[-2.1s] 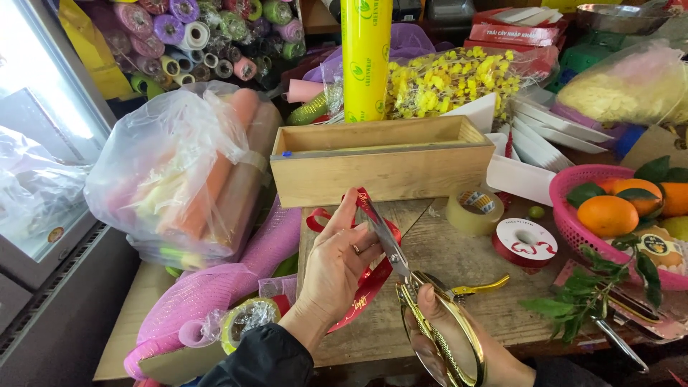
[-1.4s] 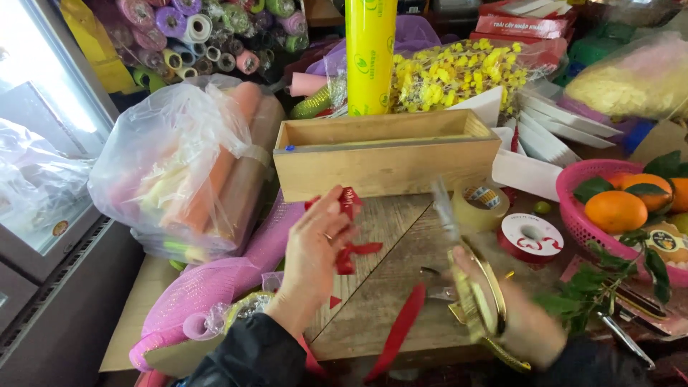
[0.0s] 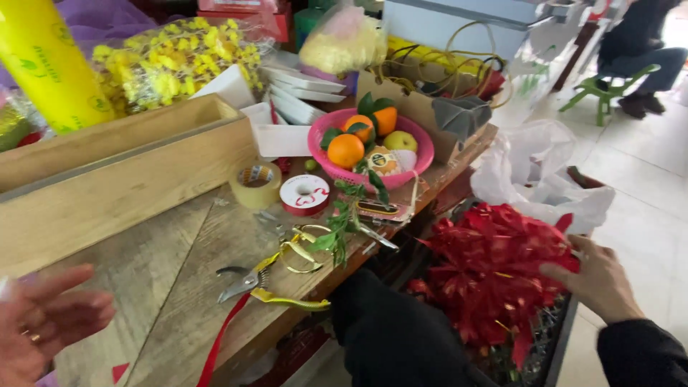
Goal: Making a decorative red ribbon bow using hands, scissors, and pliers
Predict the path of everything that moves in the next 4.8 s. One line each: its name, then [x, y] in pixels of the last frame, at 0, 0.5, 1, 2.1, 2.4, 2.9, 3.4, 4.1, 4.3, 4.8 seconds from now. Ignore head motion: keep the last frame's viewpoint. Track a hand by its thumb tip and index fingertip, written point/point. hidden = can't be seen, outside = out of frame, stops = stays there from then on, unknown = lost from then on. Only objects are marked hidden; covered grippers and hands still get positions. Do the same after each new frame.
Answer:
long red ribbon with gold lettering: [220, 335] [220, 335] outside outside outside outside outside [52, 301] [95, 214] [165, 219]
thin toothpick-like pin: hidden hidden hidden hidden hidden [172, 259] [179, 242] [88, 178] [147, 150] [187, 163]
left hand: [23, 278]/[85, 273] [13, 317]/[41, 333] outside outside outside [48, 374]/outside outside outside/[0, 215] [128, 277]/[86, 253] [138, 248]/[138, 258]
right hand: [540, 266]/[568, 238] [297, 277]/[279, 251] [236, 261]/[237, 258] [225, 265]/[236, 265] [216, 274]/[213, 266] [170, 249]/[165, 247] [184, 232]/[173, 233] [82, 209]/[86, 216] [149, 170]/[140, 174] [194, 180]/[187, 184]

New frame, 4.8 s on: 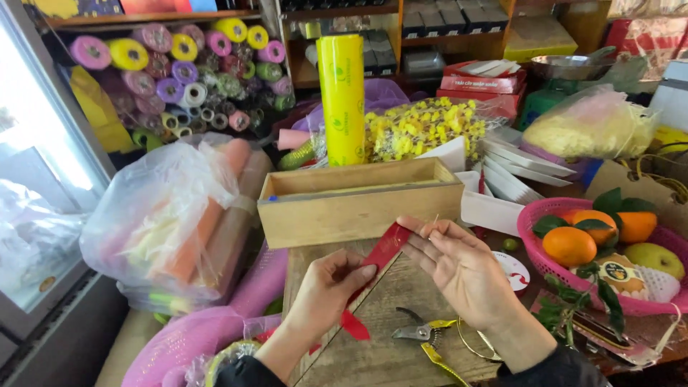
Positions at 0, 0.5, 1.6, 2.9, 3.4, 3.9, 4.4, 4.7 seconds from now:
long red ribbon with gold lettering: [384, 252] [376, 277] [356, 279] [357, 285] [358, 284] [364, 278] [369, 282] [373, 284]
thin toothpick-like pin: [434, 221] [423, 237] hidden [371, 285] [366, 287] [374, 276] [368, 275] [364, 275]
left hand: [373, 269]/[370, 276] [365, 293]/[366, 269] [359, 281]/[363, 283] [355, 278]/[362, 283] [357, 281]/[364, 279] [358, 275]/[363, 277] [367, 278]/[368, 288] [370, 281]/[372, 288]
right hand: [434, 236]/[430, 238] [424, 249]/[415, 254] [382, 290]/[374, 285] [374, 289]/[368, 287] [367, 290]/[366, 290] [383, 281]/[374, 277] [378, 280]/[365, 268] [377, 281]/[372, 276]

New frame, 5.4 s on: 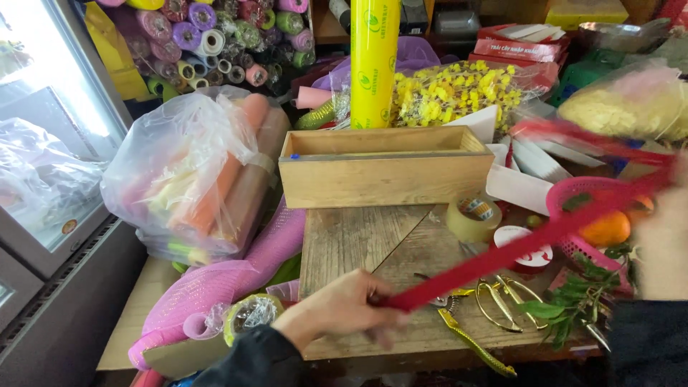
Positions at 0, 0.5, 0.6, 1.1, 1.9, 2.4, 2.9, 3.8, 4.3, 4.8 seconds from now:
long red ribbon with gold lettering: [527, 245] [411, 280] [401, 314] [368, 349] [409, 265] [409, 267] [410, 265] [421, 266] [423, 265] [450, 251]
left hand: [408, 321]/[408, 323] [364, 203]/[357, 203] [371, 239]/[356, 259] [432, 291]/[431, 325] [385, 252]/[381, 248] [395, 267]/[398, 243] [401, 268]/[399, 239] [418, 275]/[420, 234] [418, 281]/[421, 231] [402, 281]/[404, 277]
right hand: [682, 155]/[664, 154] outside [403, 341]/[399, 342] [374, 386]/[362, 377] [420, 258]/[412, 248] [417, 257]/[410, 249] [412, 256]/[411, 249] [417, 259]/[416, 258] [417, 267]/[415, 266] [444, 257]/[442, 261]

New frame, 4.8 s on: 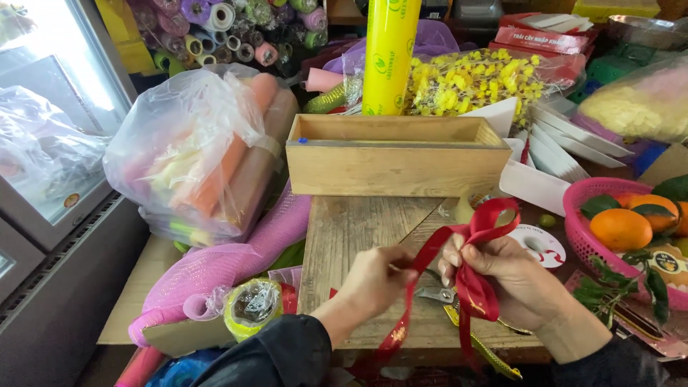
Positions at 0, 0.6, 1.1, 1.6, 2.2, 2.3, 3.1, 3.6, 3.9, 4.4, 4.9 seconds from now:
long red ribbon with gold lettering: [468, 245] [451, 254] [436, 258] [440, 258] [447, 270] [448, 268] [593, 204] [422, 204] [411, 299] [404, 319] [434, 268]
left hand: [414, 274]/[416, 269] [408, 264]/[423, 241] [410, 269]/[426, 238] [425, 262]/[430, 228] [438, 285]/[448, 233] [438, 284]/[446, 229] [492, 304]/[468, 294] [340, 141]/[380, 139] [355, 197]/[351, 194] [431, 272]/[422, 306] [398, 223]/[399, 233]
right hand: [463, 251]/[460, 256] [443, 261]/[441, 262] [430, 263]/[433, 267] [441, 256]/[438, 249] [439, 271]/[440, 269] [438, 268]/[440, 268] unknown

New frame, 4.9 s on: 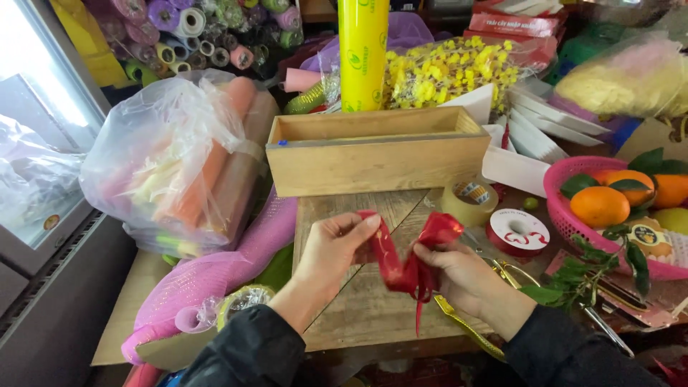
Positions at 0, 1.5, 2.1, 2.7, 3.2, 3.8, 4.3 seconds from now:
long red ribbon with gold lettering: [417, 260] [421, 250] [424, 250] [425, 252] [442, 247] [429, 250] [423, 251]
left hand: [377, 219]/[379, 229] [391, 255]/[399, 231] [406, 253]/[405, 221] [415, 272]/[422, 226] [390, 264]/[379, 231] [393, 255]/[389, 231] [392, 257]/[402, 229]
right hand: [412, 249]/[412, 249] [412, 245]/[426, 257] [418, 238]/[417, 237] [415, 255]/[405, 245] [424, 245]/[423, 238] [416, 249]/[427, 245] [397, 249]/[415, 254]

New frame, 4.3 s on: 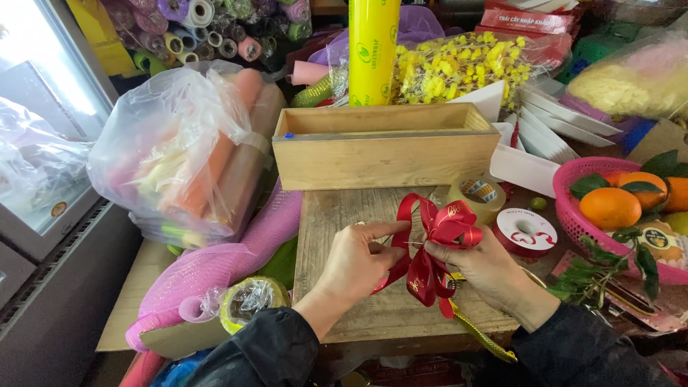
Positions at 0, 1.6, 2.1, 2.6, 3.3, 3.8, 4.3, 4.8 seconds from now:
long red ribbon with gold lettering: [430, 247] [574, 181] [445, 317] [416, 334] [431, 258] [432, 256] [427, 255] [435, 249]
left hand: [399, 253]/[409, 225] [363, 260]/[374, 256] [420, 193]/[415, 178] [443, 281]/[446, 304] [387, 239]/[378, 224] [401, 256]/[404, 226] [407, 257]/[416, 226] [418, 252]/[409, 218]
right hand: [404, 245]/[422, 250] [592, 200]/[578, 168] [422, 262]/[410, 260] [370, 292]/[363, 281] [426, 251]/[428, 241] [422, 251]/[427, 245] [405, 252]/[419, 253] [423, 239]/[435, 237]

